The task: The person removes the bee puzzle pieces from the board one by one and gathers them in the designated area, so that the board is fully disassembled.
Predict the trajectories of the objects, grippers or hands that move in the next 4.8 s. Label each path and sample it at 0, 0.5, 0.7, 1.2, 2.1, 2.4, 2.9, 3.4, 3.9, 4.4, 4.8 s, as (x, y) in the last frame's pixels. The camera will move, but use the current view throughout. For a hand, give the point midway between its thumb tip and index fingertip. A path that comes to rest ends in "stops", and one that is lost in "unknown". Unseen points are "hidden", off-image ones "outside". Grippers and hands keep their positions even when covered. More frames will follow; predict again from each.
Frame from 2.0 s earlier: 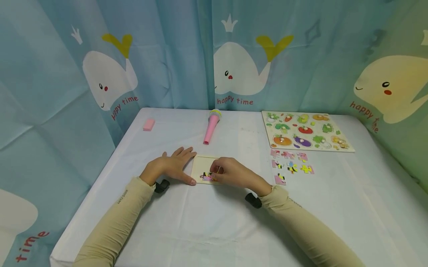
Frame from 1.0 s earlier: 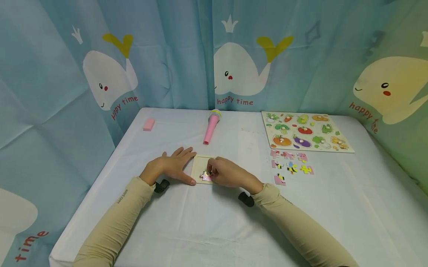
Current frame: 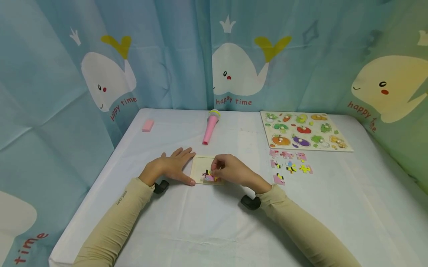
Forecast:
pink jigsaw piece with black bee markings: (209, 177) (217, 176) (220, 176) (231, 176) (255, 174) (264, 172) (275, 168) (286, 171) (293, 178) stops
right hand: (221, 173) (230, 172) (234, 172) (243, 173) (268, 172) (275, 169) (287, 166) (297, 168) (304, 175) (304, 175) (296, 171)

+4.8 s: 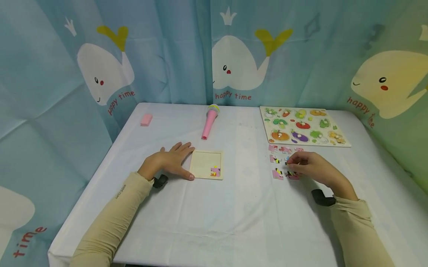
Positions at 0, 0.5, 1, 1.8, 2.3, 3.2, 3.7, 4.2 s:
pink jigsaw piece with orange honey pot: (215, 172) (215, 172) (215, 172) (215, 172) (215, 172) (214, 172) (217, 171) (227, 170)
right hand: (295, 166) (280, 168) (268, 167) (235, 167) (223, 171) (223, 170) (227, 166) (238, 164)

